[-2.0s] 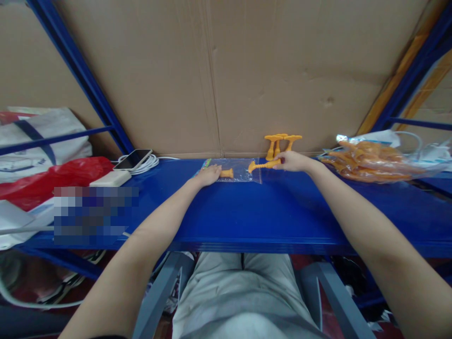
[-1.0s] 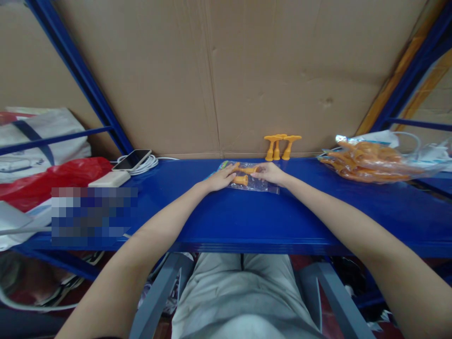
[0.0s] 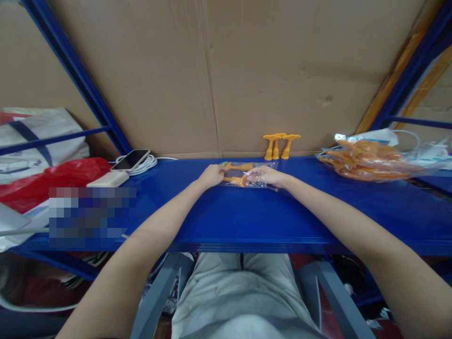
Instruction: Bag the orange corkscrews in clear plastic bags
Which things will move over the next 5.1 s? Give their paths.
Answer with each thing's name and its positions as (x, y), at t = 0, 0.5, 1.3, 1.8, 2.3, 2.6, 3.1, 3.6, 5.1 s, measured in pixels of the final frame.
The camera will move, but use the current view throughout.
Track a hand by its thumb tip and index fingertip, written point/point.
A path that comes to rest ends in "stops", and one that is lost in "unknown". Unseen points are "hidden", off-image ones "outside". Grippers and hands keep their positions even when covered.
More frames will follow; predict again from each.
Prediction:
orange T-shaped corkscrew: (234, 180) (231, 183) (230, 185) (230, 185) (230, 185) (230, 185) (225, 184) (225, 186) (228, 190)
orange T-shaped corkscrew: (239, 168) (239, 168) (238, 169) (238, 169) (238, 169) (238, 169) (231, 169) (230, 172) (235, 175)
orange T-shaped corkscrew: (270, 146) (270, 146) (270, 146) (267, 147) (270, 152) (277, 160) (278, 165) (278, 166) (257, 173)
left hand: (221, 171)/(227, 172) (231, 170)/(235, 169) (232, 172)/(234, 170) (233, 173)/(235, 170) (232, 172)/(233, 168) (232, 170)/(232, 168) (225, 163)/(222, 171) (224, 165)/(222, 174) (227, 166)/(229, 164)
right hand: (245, 180)/(244, 180) (245, 186)/(237, 181) (279, 152)/(276, 140) (267, 143)/(269, 135) (270, 149)/(273, 148) (283, 163)/(283, 161) (276, 172)/(284, 171) (284, 172)/(286, 172) (267, 176)/(266, 174)

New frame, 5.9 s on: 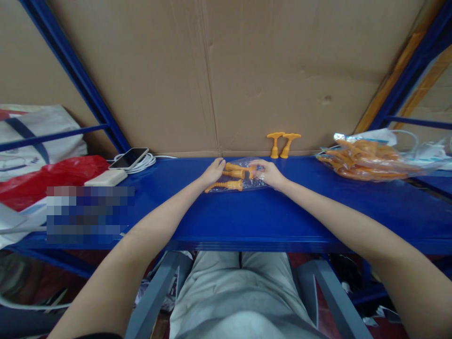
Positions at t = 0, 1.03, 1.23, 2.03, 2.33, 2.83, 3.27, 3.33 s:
orange T-shaped corkscrew: (227, 186) (233, 184) (233, 184) (234, 184) stops
left hand: (222, 159)/(224, 158) (230, 165)/(228, 158) (232, 168)/(230, 161) (232, 170)/(232, 163) (234, 170)/(234, 160) (231, 174)/(234, 176) stops
right hand: (252, 173)/(247, 166) (254, 166)/(257, 171) unknown

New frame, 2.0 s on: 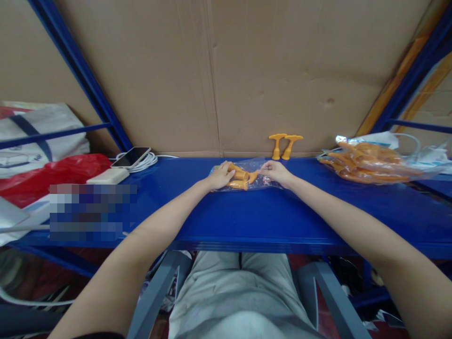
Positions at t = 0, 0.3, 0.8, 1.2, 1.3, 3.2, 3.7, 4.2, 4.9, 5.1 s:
clear plastic bag with printed header: (244, 177) (245, 178) (244, 178) (243, 176) (243, 176) (237, 177) stops
orange T-shaped corkscrew: (235, 185) (236, 184) (237, 183) (236, 182) (236, 182) (228, 184) (224, 183) stops
orange T-shaped corkscrew: (277, 145) (277, 145) (277, 145) (277, 145) (277, 145) (277, 145) (277, 146) (277, 147) (283, 152) (285, 159)
left hand: (234, 171)/(233, 163) (235, 170)/(235, 161) (232, 175)/(235, 176) (231, 174)/(233, 177) (231, 174)/(233, 177) (230, 173)/(231, 177) (225, 171)/(225, 174) stops
right hand: (255, 172)/(258, 170) (249, 184)/(262, 186) (254, 179)/(263, 185) (254, 175)/(256, 181) (253, 176)/(254, 181) (242, 188)/(234, 184) (278, 151)/(271, 145) (272, 147)/(277, 135) (288, 152)/(284, 151) (289, 162)/(285, 160)

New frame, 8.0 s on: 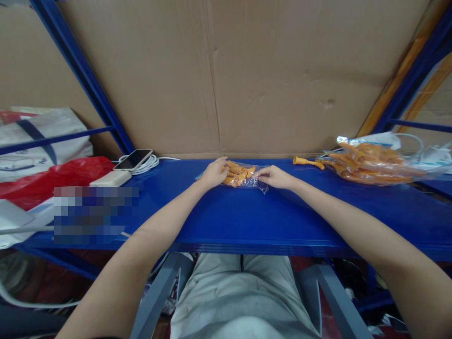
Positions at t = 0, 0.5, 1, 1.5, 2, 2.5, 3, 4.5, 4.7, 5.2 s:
orange T-shaped corkscrew: (308, 162) (306, 162) (286, 169) (276, 169) (259, 175) (253, 177) (250, 177) hidden hidden hidden
left hand: (226, 168)/(230, 167) (227, 172)/(232, 173) (224, 170)/(229, 170) (221, 163)/(219, 159) (224, 163)/(223, 159) (232, 166)/(233, 162) (239, 168)/(241, 170) (221, 159)/(222, 165) (224, 163)/(222, 165) (226, 165)/(227, 168)
right hand: (258, 178)/(251, 180) (302, 166)/(307, 157) (287, 171)/(283, 169) (276, 173)/(274, 171) (260, 177)/(257, 174) (250, 180)/(248, 177) (245, 179)/(245, 177) (250, 178)/(250, 172) (252, 179)/(250, 173) (257, 159)/(259, 174)

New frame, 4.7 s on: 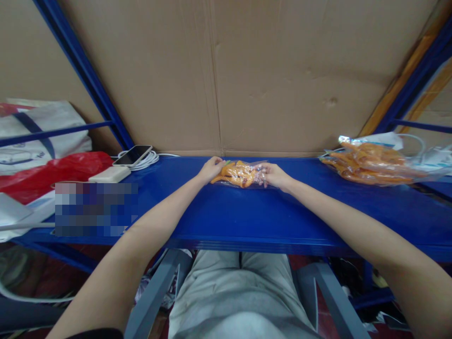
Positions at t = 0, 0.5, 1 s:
left hand: (224, 161)/(223, 162) (227, 163)/(227, 166) (232, 163)/(230, 170)
right hand: (252, 178)/(250, 171) (258, 157)/(259, 172) (261, 167)/(263, 170)

